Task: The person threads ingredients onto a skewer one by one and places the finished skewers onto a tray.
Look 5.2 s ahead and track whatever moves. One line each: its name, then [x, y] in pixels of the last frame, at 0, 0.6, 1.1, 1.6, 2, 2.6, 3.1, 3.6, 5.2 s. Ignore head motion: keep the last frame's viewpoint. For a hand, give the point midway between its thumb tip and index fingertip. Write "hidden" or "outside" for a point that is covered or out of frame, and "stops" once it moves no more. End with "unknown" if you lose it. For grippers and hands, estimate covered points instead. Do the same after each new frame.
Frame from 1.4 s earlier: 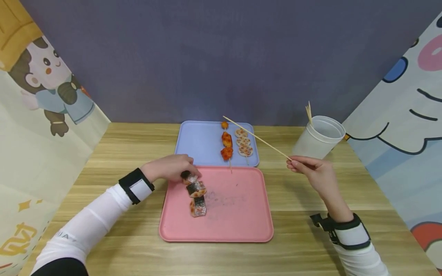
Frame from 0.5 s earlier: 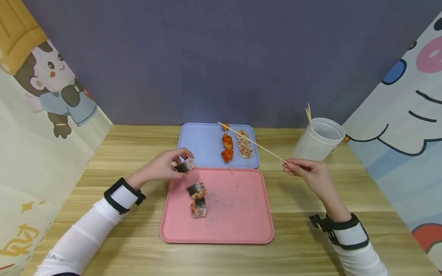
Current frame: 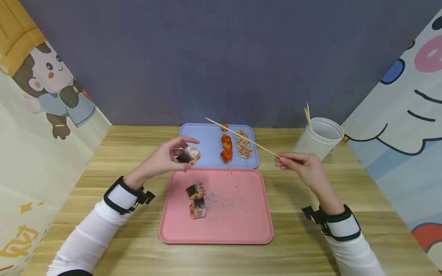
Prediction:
wooden skewer: [243, 138] [237, 135] [235, 135] [232, 135] [232, 137] [234, 139] [235, 140] [238, 142] [233, 147]
dark-skinned fish chunk: [189, 155] [183, 139] [180, 126] [179, 116] [182, 118] [185, 120] [188, 122] [191, 126] [206, 136]
left hand: [194, 156] [187, 139] [181, 125] [179, 114] [183, 115] [186, 117] [189, 118] [192, 122] [211, 137]
right hand: [283, 158] [278, 155] [276, 154] [274, 153] [275, 154] [276, 156] [277, 157] [281, 157] [279, 164]

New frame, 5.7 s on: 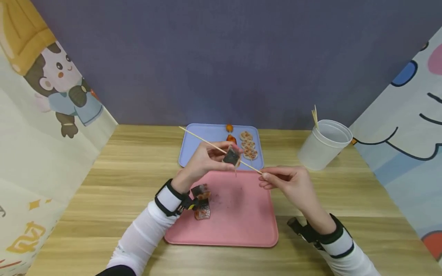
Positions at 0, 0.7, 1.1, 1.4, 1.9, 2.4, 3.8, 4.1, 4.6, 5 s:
wooden skewer: [222, 150] [225, 148] [221, 149] [220, 147] [228, 146] [245, 146] [267, 151] stops
dark-skinned fish chunk: [232, 157] [237, 156] [240, 164] [239, 163] [247, 162] [264, 158] [281, 159] [282, 160] [281, 159] [279, 158]
left hand: [236, 158] [244, 158] [246, 165] [245, 165] [226, 174] [206, 188] [200, 195] [199, 196] [194, 196] [193, 188]
right hand: [264, 175] [267, 176] [261, 178] [259, 179] [268, 176] [284, 173] [301, 173] [301, 174] [300, 173] [298, 169]

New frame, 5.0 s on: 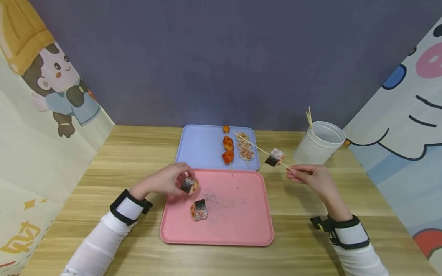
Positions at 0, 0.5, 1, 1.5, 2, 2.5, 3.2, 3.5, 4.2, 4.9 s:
wooden skewer: [262, 151] [250, 145] [241, 148] [238, 150] [237, 150] [236, 152] [234, 153] stops
dark-skinned fish chunk: [274, 158] [264, 153] [256, 155] [254, 157] [253, 158] [251, 160] stops
dark-skinned fish chunk: [190, 186] [193, 161] [191, 144] [189, 132] [190, 127] [191, 131] [193, 135] [192, 134] [194, 136] [196, 139]
left hand: [190, 188] [194, 162] [192, 145] [188, 131] [190, 124] [191, 129] [193, 131] [192, 131] [194, 133] [197, 137]
right hand: [293, 170] [285, 165] [277, 166] [275, 167] [275, 167] [272, 168] stops

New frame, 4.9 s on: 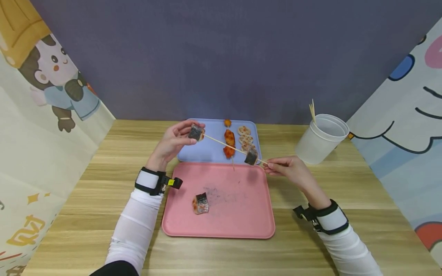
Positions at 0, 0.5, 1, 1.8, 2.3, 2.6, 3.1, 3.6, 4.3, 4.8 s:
dark-skinned fish chunk: [197, 133] [198, 134] [201, 134] [205, 136] [204, 137] [203, 136] [207, 140] [206, 140] [206, 135] [207, 136]
left hand: [198, 132] [200, 133] [204, 133] [209, 136] [208, 137] [209, 136] [213, 141] [211, 141] [208, 131] [208, 131]

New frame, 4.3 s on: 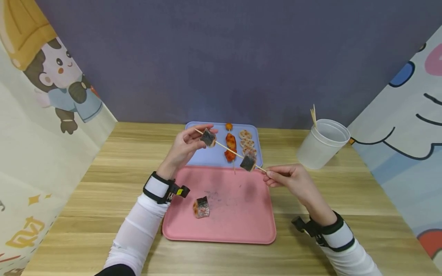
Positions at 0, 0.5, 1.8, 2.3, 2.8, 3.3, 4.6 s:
wooden skewer: [231, 151] [231, 152] [231, 151] [225, 147] [225, 146] [246, 143] [264, 148]
dark-skinned fish chunk: [248, 163] [248, 163] [247, 163] [240, 160] [241, 159] [260, 155] [276, 158]
dark-skinned fish chunk: [209, 138] [209, 139] hidden [229, 151] [230, 152] [250, 147] [266, 151]
right hand: [270, 173] [269, 174] [265, 175] [259, 174] [262, 171] [280, 167] [297, 171]

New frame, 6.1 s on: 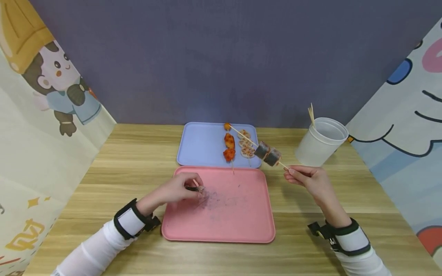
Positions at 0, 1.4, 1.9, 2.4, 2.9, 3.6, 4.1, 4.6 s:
wooden skewer: [258, 147] [242, 146] [236, 147] stops
dark-skinned fish chunk: [272, 157] [257, 157] stops
dark-skinned fish chunk: [262, 150] [245, 150] [242, 152] stops
dark-skinned fish chunk: [195, 190] [185, 142] [186, 131] [185, 122] [189, 125] [191, 129] [191, 130] [204, 135]
left hand: [203, 194] [191, 143] [190, 130] [189, 119] [193, 122] [199, 129] [200, 131] [213, 136]
right hand: [293, 170] [277, 167] stops

